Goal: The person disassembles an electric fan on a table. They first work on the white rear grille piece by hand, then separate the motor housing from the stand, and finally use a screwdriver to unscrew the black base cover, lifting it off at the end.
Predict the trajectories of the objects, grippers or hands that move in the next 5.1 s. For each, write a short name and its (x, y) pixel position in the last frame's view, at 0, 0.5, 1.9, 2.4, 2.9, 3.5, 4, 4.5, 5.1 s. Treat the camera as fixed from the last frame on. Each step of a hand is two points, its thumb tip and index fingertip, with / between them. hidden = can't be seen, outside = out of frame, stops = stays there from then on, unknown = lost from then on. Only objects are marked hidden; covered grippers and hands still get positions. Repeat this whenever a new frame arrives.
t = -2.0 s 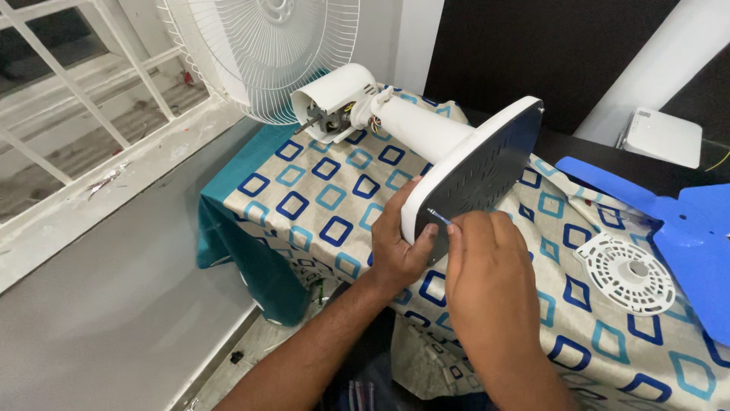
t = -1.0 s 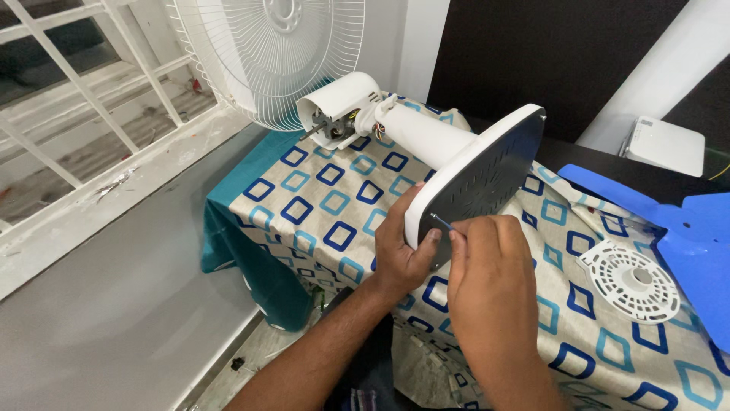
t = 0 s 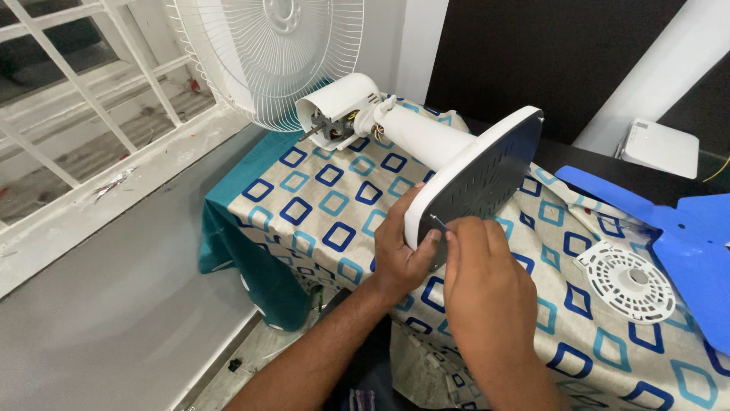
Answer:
right hand: (449, 240)/(456, 237) (450, 234)/(457, 228) (448, 245)/(456, 240) (450, 247)/(451, 235) (449, 242)/(455, 237) (448, 243)/(454, 235) (452, 241)/(458, 230) (441, 237)/(447, 224) (441, 234)/(445, 225)

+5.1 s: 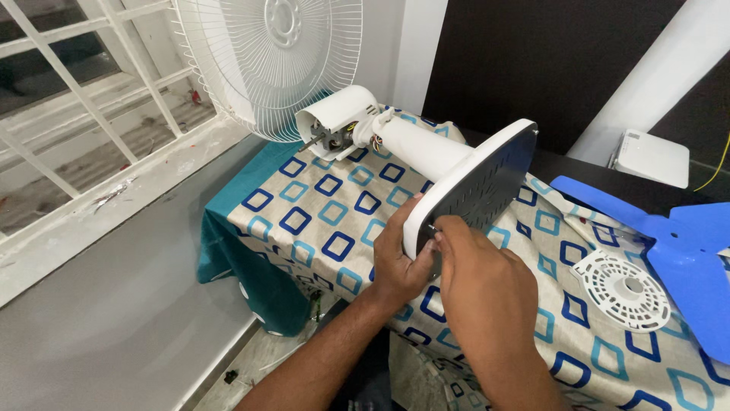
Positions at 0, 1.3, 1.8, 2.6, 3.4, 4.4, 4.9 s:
small blue screwdriver: hidden (487, 234) (508, 276) (482, 285) (473, 285) (457, 273) (455, 272)
small silver screw: (433, 228) (469, 235) hidden hidden hidden hidden hidden
small silver screw: hidden (443, 279) (443, 279) (443, 279) (451, 298) (452, 296) (462, 294)
left hand: (434, 238)/(419, 197) (432, 242)/(417, 196) (434, 242)/(419, 195) (448, 269)/(440, 214) (436, 261)/(437, 236) (440, 263)/(442, 243) (441, 263)/(443, 249)
right hand: (440, 242)/(444, 233) (476, 240)/(484, 233) (495, 271)/(495, 266) (463, 280)/(459, 270) (458, 281)/(455, 272) (456, 278)/(460, 278) (456, 283)/(458, 278)

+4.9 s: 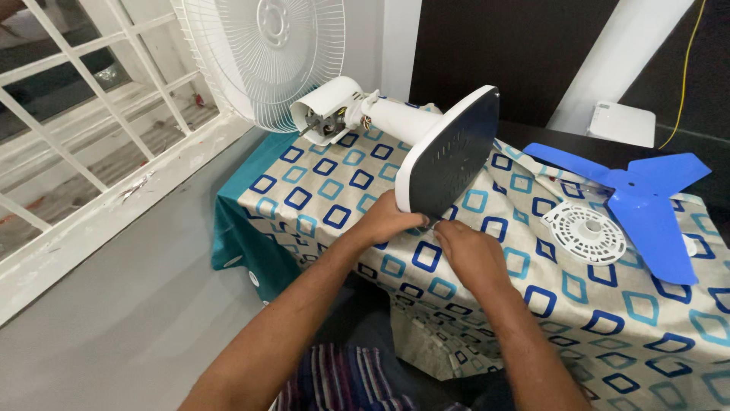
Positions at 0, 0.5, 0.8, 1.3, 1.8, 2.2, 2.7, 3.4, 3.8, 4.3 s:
left hand: (423, 221)/(425, 210) (422, 222)/(425, 213) (426, 221)/(426, 212) (430, 197)/(430, 196) (431, 195)/(432, 196) (433, 196)/(433, 199) (432, 194)/(429, 197) (431, 193)/(432, 204) (431, 195)/(432, 204) (432, 194)/(431, 195)

